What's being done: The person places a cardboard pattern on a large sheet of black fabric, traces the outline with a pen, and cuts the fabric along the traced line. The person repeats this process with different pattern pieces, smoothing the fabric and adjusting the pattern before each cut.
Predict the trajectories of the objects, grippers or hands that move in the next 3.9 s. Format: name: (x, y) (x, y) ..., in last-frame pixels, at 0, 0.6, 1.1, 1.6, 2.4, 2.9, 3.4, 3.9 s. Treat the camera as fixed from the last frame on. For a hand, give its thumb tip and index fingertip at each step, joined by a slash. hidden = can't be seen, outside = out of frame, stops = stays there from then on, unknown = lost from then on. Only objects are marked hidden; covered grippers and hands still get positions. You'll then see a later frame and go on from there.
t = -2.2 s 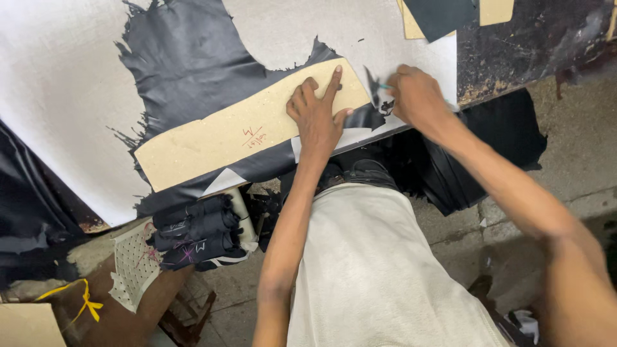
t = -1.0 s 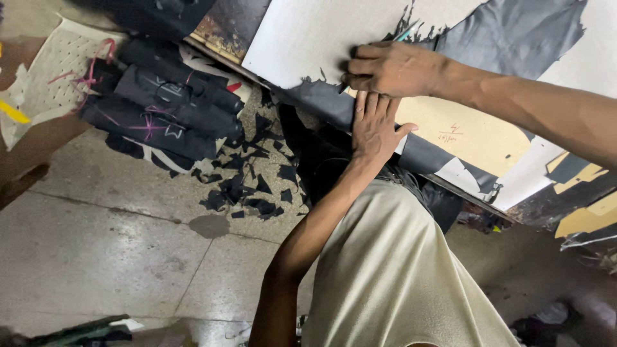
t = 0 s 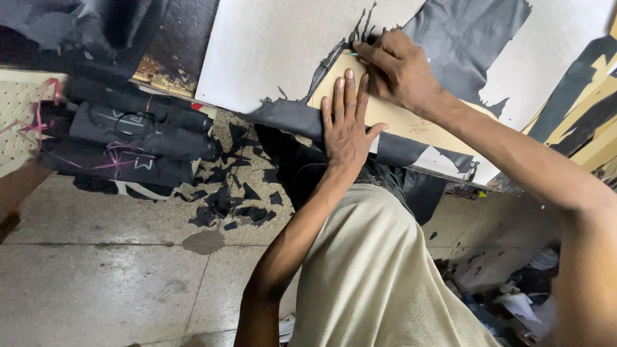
teal cutting knife: (353, 54) (361, 38) (359, 43) (357, 47) (471, 126) (512, 155) hidden hidden
left hand: (389, 126)/(364, 79) (387, 125)/(362, 93) (388, 127)/(369, 75) (387, 127)/(364, 87) (403, 139)/(395, 83) (397, 126)/(402, 63) (388, 94)/(401, 50) (377, 82)/(377, 62)
right hand: (368, 67)/(356, 48) (340, 96)/(316, 92) (395, 32)/(371, 28) (370, 57)/(363, 39) (494, 138)/(501, 121) (513, 164)/(513, 156) (372, 139)/(372, 139) (365, 141)/(363, 115)

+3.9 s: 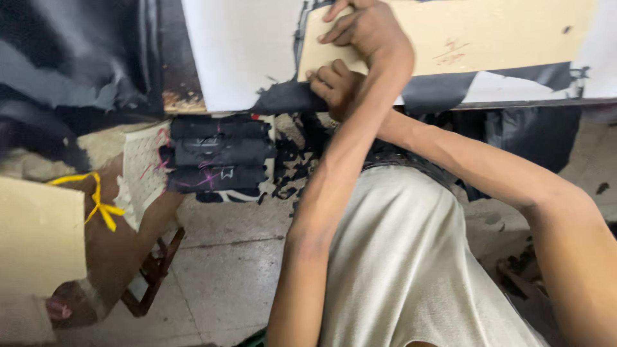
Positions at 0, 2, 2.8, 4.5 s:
long curved cardboard pattern: (448, 40) outside hidden hidden
long black leather strip: hidden (473, 50) (446, 34) hidden
jagged black leather offcut: hidden (323, 91) (314, 92) (257, 113)
left hand: (328, 32)/(313, 14) (114, 234)/(103, 223) (300, 101)/(292, 100) (261, 128)/(256, 118)

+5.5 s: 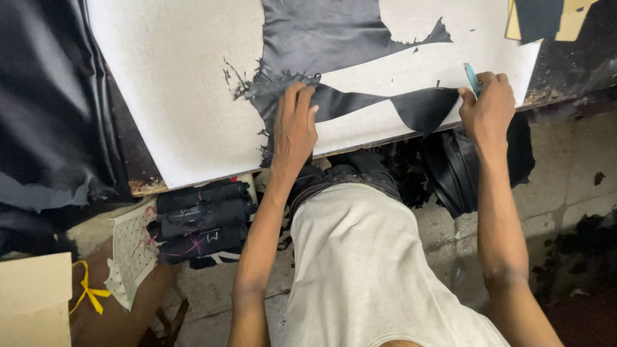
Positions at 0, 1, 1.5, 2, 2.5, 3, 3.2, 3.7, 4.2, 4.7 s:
teal cutting knife: (472, 79) (400, 118) (413, 116) (280, 65) (379, 172) (440, 157) (447, 109) (454, 83) (473, 79) outside
jagged black leather offcut: (313, 101) (283, 106) (281, 108) (268, 112) (333, 173) (378, 159) (383, 102) (369, 86) (368, 73) (368, 73)
small triangular black leather scrap: (426, 108) (404, 113) hidden hidden hidden hidden hidden hidden hidden hidden
left hand: (315, 111)/(312, 93) (253, 159)/(239, 164) (242, 166)/(255, 175) (241, 168)/(247, 175) (290, 170)/(289, 174) (332, 151)/(327, 158) (326, 103)/(318, 101) (421, 116)/(399, 74) (332, 100)/(311, 78) (331, 99)/(311, 80)
right hand: (462, 89)/(475, 82) (401, 121)/(396, 111) (411, 125)/(415, 118) (270, 88)/(296, 76) (362, 173)/(371, 167) (434, 152)/(430, 145) (445, 103)/(445, 95) (439, 78)/(443, 78) (468, 71)/(455, 78) outside

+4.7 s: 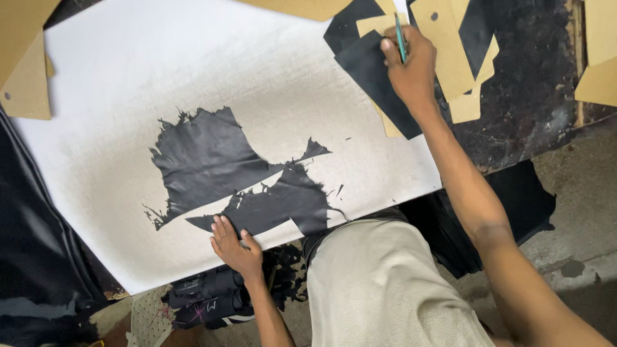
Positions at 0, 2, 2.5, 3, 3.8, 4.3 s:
teal cutting knife: (400, 40) hidden (314, 177) (258, 228) (261, 226) (337, 207)
jagged black leather offcut: (275, 205) (275, 205) (275, 205) (262, 192) (263, 191) (199, 220)
rectangular cardboard pattern marked F/2 M: hidden hidden (279, 200) (274, 213) (275, 208) (280, 207)
left hand: (242, 229)/(223, 216) (244, 230)/(228, 216) (243, 235)/(233, 217) (231, 210)/(221, 209) (216, 206)/(214, 208) (250, 240)/(236, 221)

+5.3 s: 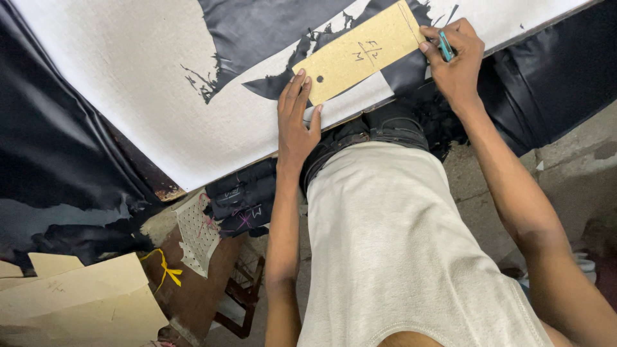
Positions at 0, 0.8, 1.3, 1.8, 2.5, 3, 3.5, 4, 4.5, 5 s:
teal cutting knife: (444, 45) (337, 30) hidden hidden (345, 91) (367, 99) (388, 107) (431, 68) (479, 25) (473, 31)
jagged black leather offcut: (318, 43) (318, 43) (318, 43) (318, 43) (318, 43) (318, 43) (318, 43) (318, 43) (318, 43) (383, 28)
rectangular cardboard pattern marked F/2 M: (359, 53) (332, 56) (332, 56) (332, 56) (332, 56) (332, 56) (332, 56) (332, 56) (373, 83) (414, 75)
small black leather rectangle: hidden hidden hidden hidden hidden hidden hidden hidden (379, 65) (424, 59)
left hand: (319, 107)/(308, 78) (349, 112)/(324, 68) (343, 108)/(331, 57) (342, 114)/(344, 58) (333, 56)/(379, 31) unknown
right hand: (423, 47)/(423, 30) (296, 66)/(278, 52) (415, 18)/outside (403, 56)/(401, 32) (350, 106)/(346, 88) (330, 99)/(324, 79) (346, 126)/(323, 104) (442, 60)/(416, 38) (477, 31)/(472, 21) (456, 53)/(454, 43)

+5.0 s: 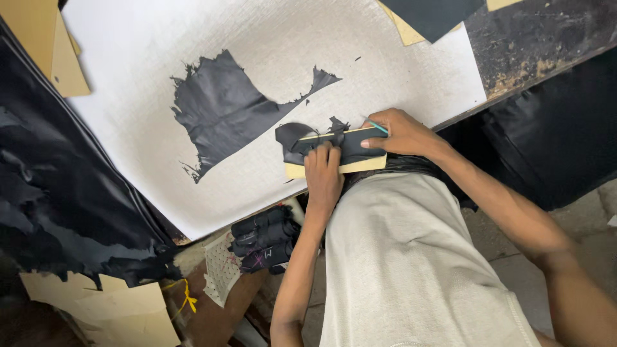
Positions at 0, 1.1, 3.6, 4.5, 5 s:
teal cutting knife: (378, 127) (362, 106) hidden hidden hidden
small black leather rectangle: (349, 147) (439, 39) stops
left hand: (334, 167)/(337, 149) (279, 176)/(276, 161) (228, 196)/(210, 185) (232, 192)/(221, 183) (234, 192)/(220, 184)
right hand: (364, 146)/(366, 136) (345, 100)/(351, 102) outside outside unknown

